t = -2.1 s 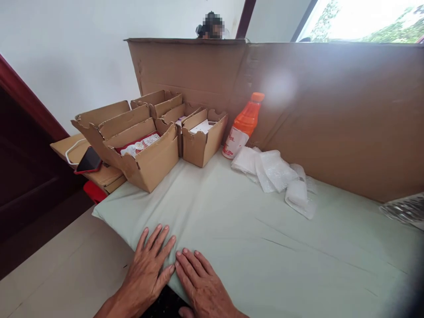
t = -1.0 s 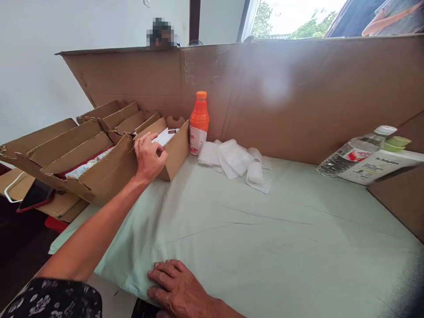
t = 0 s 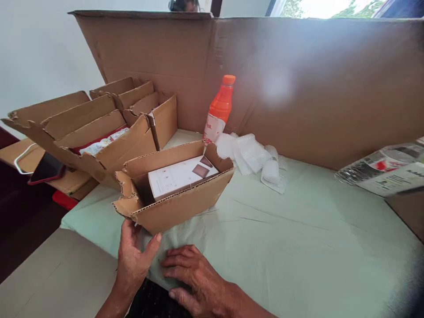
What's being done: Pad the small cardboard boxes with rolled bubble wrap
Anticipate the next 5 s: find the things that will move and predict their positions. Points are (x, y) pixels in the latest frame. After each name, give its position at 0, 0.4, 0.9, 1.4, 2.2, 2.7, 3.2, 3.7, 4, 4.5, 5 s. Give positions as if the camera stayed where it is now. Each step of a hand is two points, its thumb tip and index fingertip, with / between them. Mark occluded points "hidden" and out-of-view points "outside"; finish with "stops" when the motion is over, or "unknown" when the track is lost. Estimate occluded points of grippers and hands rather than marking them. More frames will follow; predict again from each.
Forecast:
small cardboard box holding a white carton: (175, 187) (171, 188) (179, 189) (251, 217) (202, 179) (206, 181) (223, 177) (250, 167) (249, 167) (258, 167) (258, 167)
strip of bubble wrap: (272, 176) (272, 176) (272, 176) (272, 176) (276, 176) (310, 195) (310, 195) (310, 195) (301, 193) (315, 252) (251, 256)
left hand: (158, 229)/(141, 211) (158, 230)/(143, 213) (166, 228)/(153, 211) (203, 236)/(197, 221) (190, 209)/(177, 193) (189, 208)/(177, 194) (195, 202)/(191, 190) (219, 186)/(217, 176) (217, 185)/(216, 175) (240, 229)/(232, 202) (243, 256)/(241, 247)
right hand: (170, 298)/(160, 278) (232, 212)/(227, 202) (224, 215)/(221, 197) (278, 271)/(275, 261) (276, 195)/(270, 186) (328, 219)/(318, 210) (251, 210)/(248, 196) (277, 201)/(275, 186) (304, 207)/(298, 189) (315, 240)/(301, 242) (261, 237)/(254, 230)

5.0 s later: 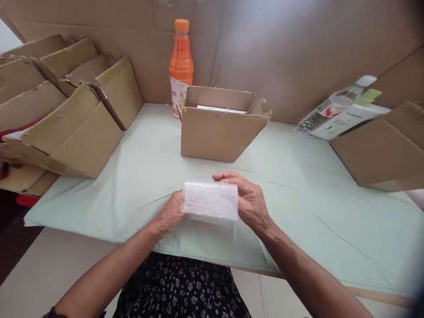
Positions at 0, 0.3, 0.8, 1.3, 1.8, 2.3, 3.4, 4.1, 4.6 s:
strip of bubble wrap: (210, 202) (208, 184) (206, 199) (201, 219) (198, 225) (204, 204) (205, 199) (204, 217) (208, 218)
left hand: (206, 205)/(208, 200) (192, 198)/(204, 192) (200, 245)/(204, 229) (179, 258)/(186, 260) (179, 261)/(193, 257) (188, 217)/(192, 197) (187, 227)/(192, 211) (187, 232)/(198, 216) (191, 217)/(197, 202)
right hand: (221, 187)/(216, 183) (224, 169)/(212, 177) (221, 164)/(216, 171) (217, 181)/(219, 188) (225, 183)/(227, 170) (215, 249)/(209, 235) (211, 231)/(204, 223) (210, 235)/(204, 224) (222, 183)/(220, 165)

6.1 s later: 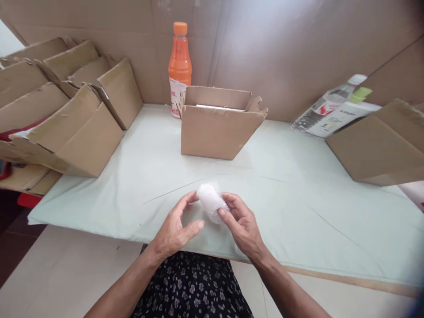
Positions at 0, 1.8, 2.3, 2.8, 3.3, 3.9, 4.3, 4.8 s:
small cardboard box holding a white carton: (219, 124) (215, 144) (208, 150) (204, 152) (205, 153) (210, 146) (225, 146) (236, 172)
strip of bubble wrap: (211, 201) (281, 241) (185, 116) (172, 126) (173, 134) (172, 129) (191, 122) (195, 160)
left hand: (203, 219)/(198, 192) (170, 167)/(179, 157) (164, 166)/(174, 164) (165, 169)/(175, 164) (167, 168)/(175, 159) (161, 169)/(151, 142) (199, 165)/(191, 143) (196, 200)/(193, 177)
right hand: (217, 209)/(215, 197) (292, 243)/(271, 229) (189, 105)/(196, 108) (175, 121)/(179, 119) (176, 128)/(181, 129) (286, 135)/(282, 137) (246, 168)/(252, 156) (272, 196)/(271, 181)

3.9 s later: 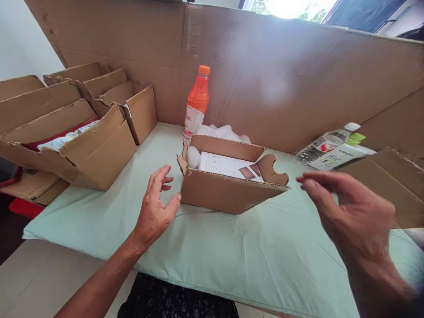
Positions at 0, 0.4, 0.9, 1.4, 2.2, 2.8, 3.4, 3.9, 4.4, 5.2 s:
small cardboard box holding a white carton: (229, 178) (239, 176) (250, 204) (238, 201) (235, 198) (236, 202) (265, 211) (246, 214) (289, 233) outside
strip of bubble wrap: (193, 156) (208, 150) (208, 186) (203, 186) (201, 185) (205, 192) (230, 213) (209, 187) (252, 188) hidden
left hand: (177, 193)/(171, 167) (214, 193)/(206, 169) (209, 231)/(208, 205) (208, 229)/(198, 204) (213, 222)/(202, 198) (217, 234)/(204, 208) (227, 245)/(222, 212) (214, 228)/(201, 211) (222, 239)/(210, 207) (224, 245)/(220, 231)
right hand: (304, 179)/(298, 178) (260, 201)/(263, 188) (287, 234)/(282, 216) (335, 136)/(361, 110) unknown

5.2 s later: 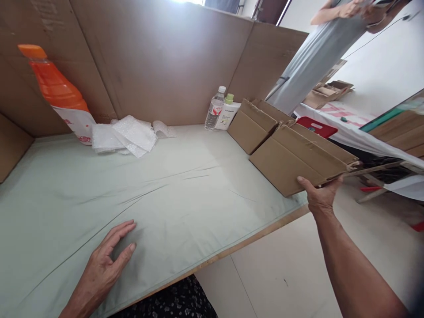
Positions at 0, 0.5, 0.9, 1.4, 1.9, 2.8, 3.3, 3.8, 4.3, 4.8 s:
small cardboard box holding a white carton: (298, 159) (301, 158) hidden hidden hidden hidden (225, 154) stops
small cardboard box holding snack bags: outside outside outside outside hidden (31, 225) (78, 207) (111, 194) (110, 168) (118, 167)
left hand: (134, 240)/(136, 226) (129, 246)/(134, 232) (121, 257)/(132, 232) unknown

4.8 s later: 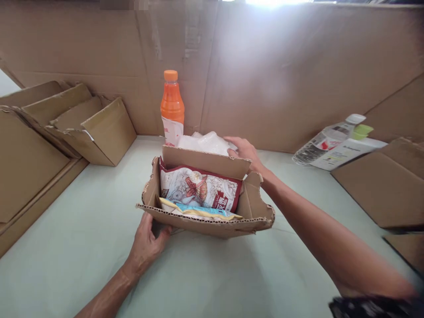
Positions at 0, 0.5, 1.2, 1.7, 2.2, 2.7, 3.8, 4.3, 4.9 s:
small cardboard box holding snack bags: (204, 196) (204, 194) (198, 196) (194, 166) stops
strip of bubble wrap: (215, 143) (241, 147) (263, 196) (263, 196) (258, 192) (227, 249) outside (179, 271) (176, 253)
left hand: (170, 222)/(164, 212) (167, 224)/(163, 216) (167, 225)/(159, 218) (169, 201)/(159, 179) (162, 198)/(150, 179) (168, 252)/(172, 235) outside outside (160, 291)/(157, 252)
right hand: (230, 150)/(222, 139) (264, 149)/(261, 146) (229, 233)/(229, 207) (216, 193)/(217, 178) (251, 210)/(245, 197) (241, 265)/(235, 250) (240, 243)/(238, 242) (206, 249)/(201, 236) (188, 310)/(178, 301)

